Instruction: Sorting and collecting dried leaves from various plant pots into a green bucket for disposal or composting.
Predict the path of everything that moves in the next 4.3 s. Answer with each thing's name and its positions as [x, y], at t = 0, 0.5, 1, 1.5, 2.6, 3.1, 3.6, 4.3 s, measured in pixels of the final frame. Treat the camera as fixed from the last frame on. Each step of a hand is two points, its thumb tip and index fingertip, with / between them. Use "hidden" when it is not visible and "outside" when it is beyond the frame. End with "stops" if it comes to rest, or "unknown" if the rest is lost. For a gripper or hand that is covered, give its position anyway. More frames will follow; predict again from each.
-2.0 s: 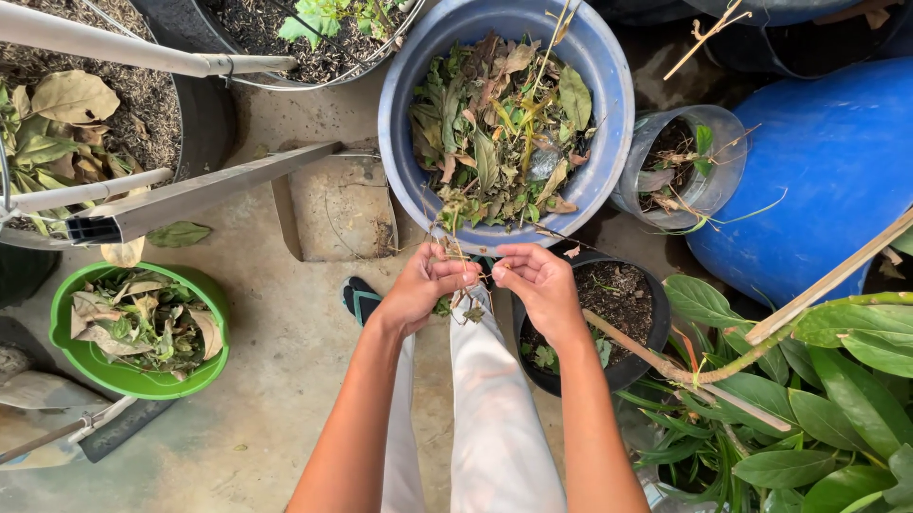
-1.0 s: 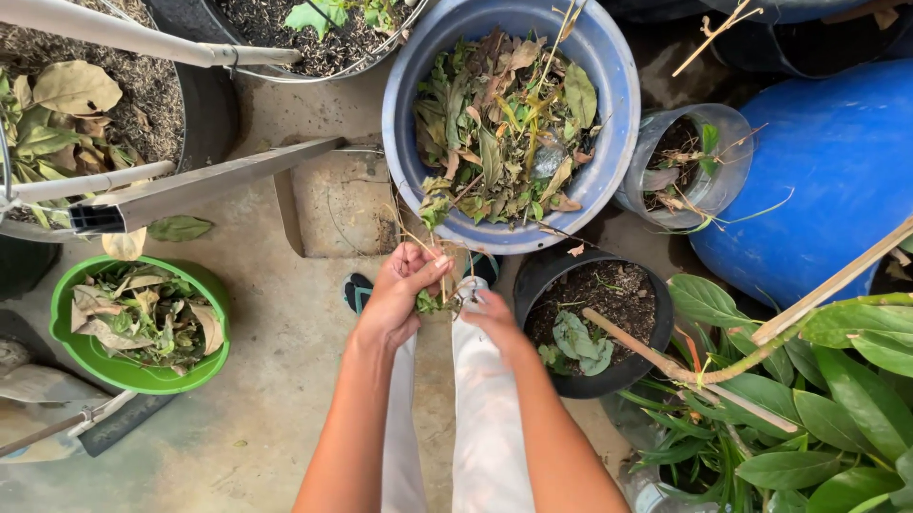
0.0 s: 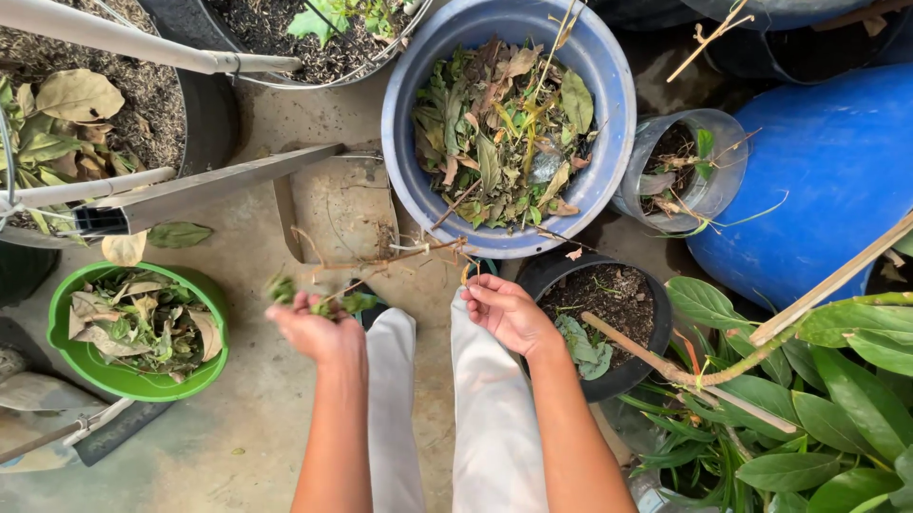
dry brown branched stem: [421, 252] [430, 217] [469, 209] [528, 207] [531, 202] [575, 208] [524, 173] [474, 267]
thin sprig with wilted green leaves: [317, 299] [432, 260] [417, 243] [413, 246] [443, 247] [383, 251] [426, 224] [430, 214]
left hand: [268, 314]/[289, 299] [441, 287]/[439, 273] [460, 276]/[454, 254] [436, 238]/[430, 222] [474, 276]/[463, 259] [424, 236]/[410, 223] [461, 234]/[453, 222] [459, 253]/[452, 252]
right hand: [476, 289]/[472, 284] [468, 294]/[462, 290] [479, 287]/[476, 281] [491, 280]/[490, 274] [493, 276]/[486, 272] [518, 266]/[511, 258] [500, 286]/[493, 276] [494, 318]/[505, 328]

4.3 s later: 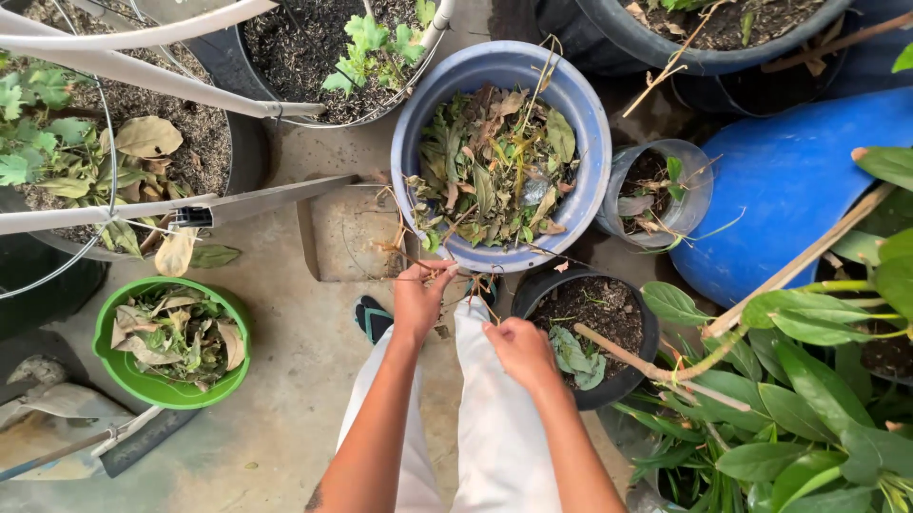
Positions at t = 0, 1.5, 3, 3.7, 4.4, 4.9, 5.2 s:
dry brown branched stem: [464, 278] [501, 311] [432, 285] [341, 207] stops
thin sprig with wilted green leaves: [428, 235] [345, 318] [210, 352] [250, 344] [397, 272] [425, 250] [438, 226]
left hand: [454, 269]/[447, 269] [314, 307]/[322, 299] [162, 380]/[172, 368] [247, 362]/[261, 347] [418, 299]/[415, 277] [451, 267]/[449, 250] [471, 245]/[471, 232]
right hand: [486, 327]/[496, 338] [441, 339]/[439, 342] [349, 300]/[343, 302] [303, 344]/[305, 331] [433, 310]/[435, 304] [509, 251]/[511, 250] [497, 249]/[497, 229]

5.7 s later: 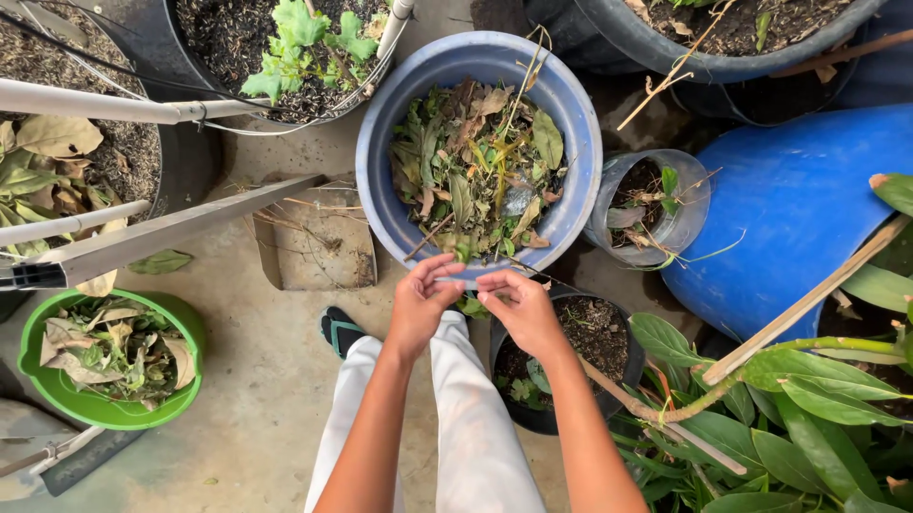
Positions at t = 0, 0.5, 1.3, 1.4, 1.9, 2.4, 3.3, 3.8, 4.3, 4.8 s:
thin sprig with wilted green leaves: [454, 264] [452, 263] [444, 271] [443, 271] [423, 263] [431, 264] [467, 238] [465, 289] [461, 318] [471, 363]
left hand: [461, 288]/[452, 256] [463, 295]/[447, 251] [433, 276]/[410, 243] [434, 277]/[408, 243] [429, 273]/[411, 258] [444, 272]/[435, 264] [488, 331]/[439, 248] [473, 419]/[448, 312] [429, 339]/[432, 337] [454, 373]/[462, 355]
right hand: [482, 298]/[479, 284] [490, 293]/[488, 280] [472, 295]/[471, 295] [478, 295]/[482, 296] [491, 278]/[495, 253] [453, 288]/[456, 281] [517, 262]/[524, 250] [462, 314]/[466, 290] [453, 353]/[478, 298] [468, 393]/[498, 321]

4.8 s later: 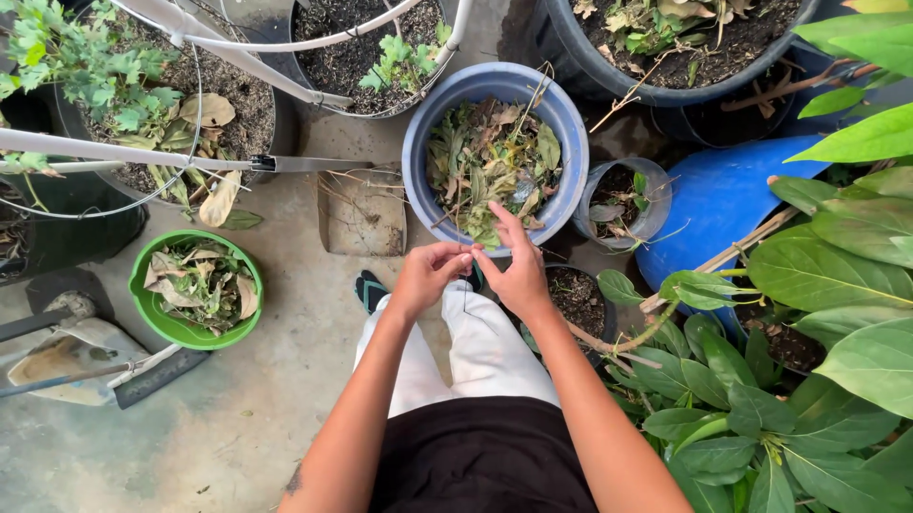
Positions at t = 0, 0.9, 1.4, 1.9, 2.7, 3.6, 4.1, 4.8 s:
thin sprig with wilted green leaves: [478, 242] [484, 248] [475, 247] [453, 250] [467, 245] [462, 242] [463, 246] [445, 265]
left hand: [467, 257]/[473, 251] [463, 272]/[465, 268] [471, 267]/[472, 267] [453, 260]/[455, 262] [458, 268]/[462, 269] [454, 266]/[457, 268] [455, 268]/[454, 272] [434, 271]/[426, 270]
right hand: [475, 251]/[495, 201] [504, 237]/[499, 235] [474, 239]/[473, 233] [522, 223]/[521, 218] [488, 226]/[492, 213] [503, 208]/[501, 189] [501, 208]/[499, 207] [461, 275]/[455, 255]

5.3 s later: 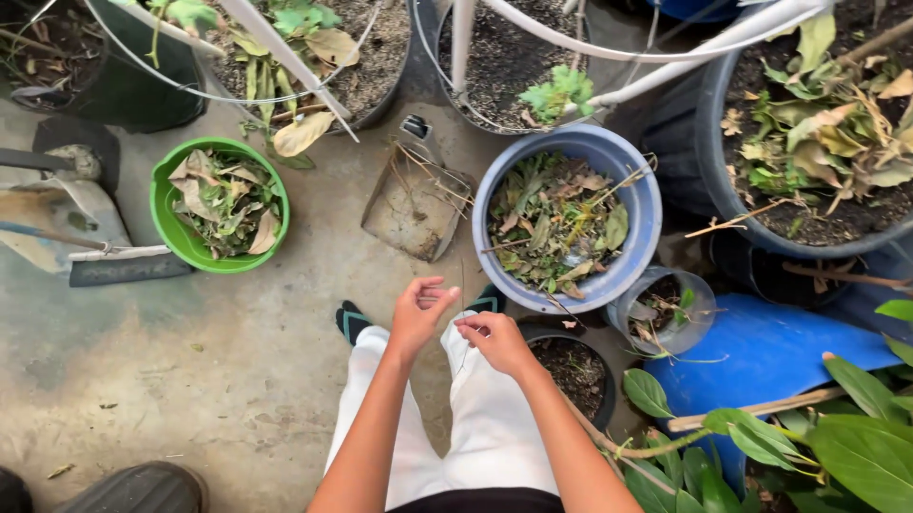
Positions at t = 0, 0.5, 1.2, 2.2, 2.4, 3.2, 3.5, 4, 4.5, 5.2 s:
green plastic bucket: [220, 205] [220, 205] [220, 205] [220, 205] [244, 224] [267, 245] stops
tan dried leaf: [265, 231] [265, 231] [265, 231] [265, 231] [265, 231] [265, 231] [265, 231] [308, 271] [287, 334] [346, 275]
left hand: [456, 294]/[444, 284] [327, 316]/[332, 310] [238, 366]/[246, 361] [225, 269]/[210, 258] [236, 258]/[217, 234] [225, 259]/[220, 245] [213, 260]/[208, 248] [214, 271]/[206, 264] [248, 289]/[266, 284] [315, 275]/[335, 280]
right hand: [460, 330]/[456, 324] [406, 261]/[430, 239] [330, 336]/[333, 328] [284, 241]/[307, 222] [295, 240]/[305, 229] [252, 263]/[256, 246] [245, 260]/[250, 234] [273, 267]/[273, 270] [265, 300]/[269, 308] [348, 234]/[340, 233]

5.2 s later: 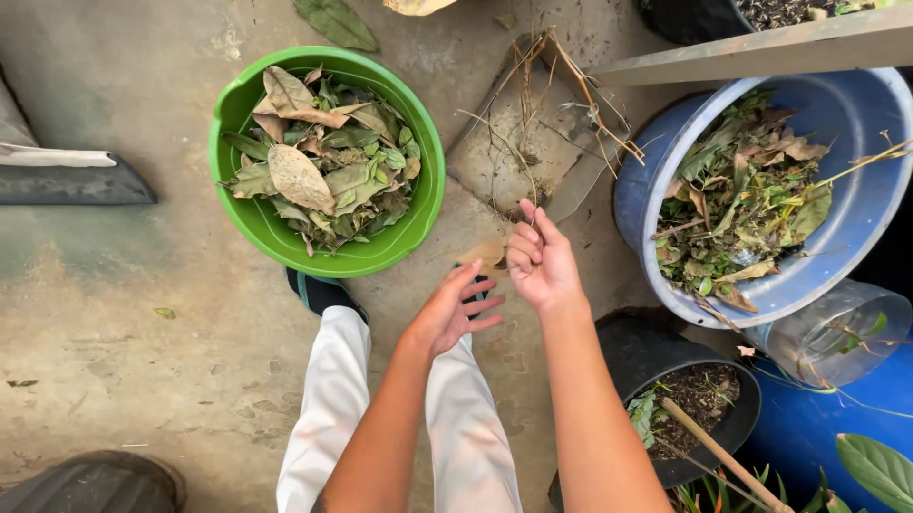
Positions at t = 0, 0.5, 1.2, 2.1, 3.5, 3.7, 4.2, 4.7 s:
green plastic bucket: [327, 161] [327, 161] [327, 161] [327, 161] [327, 161] [327, 161] [328, 167] [277, 184]
tan dried leaf: [485, 255] [491, 251] [463, 232] [424, 242] [348, 218] [348, 218] [348, 218] hidden
thin dry twig: [511, 154] [525, 216] hidden hidden hidden hidden hidden hidden
left hand: [476, 264]/[478, 265] [480, 245]/[493, 236] [466, 257]/[461, 243] [368, 264]/[366, 252] [341, 203]/[333, 197] [348, 206]/[335, 202] [381, 225]/[383, 226] [327, 230]/[330, 226]
right hand: [541, 209]/[527, 206] [539, 249]/[522, 248] [550, 221]/[542, 232] [434, 234]/[463, 210] [353, 219]/[344, 218] [398, 218]/[389, 220] [453, 232]/[478, 211] [401, 242]/[402, 221]

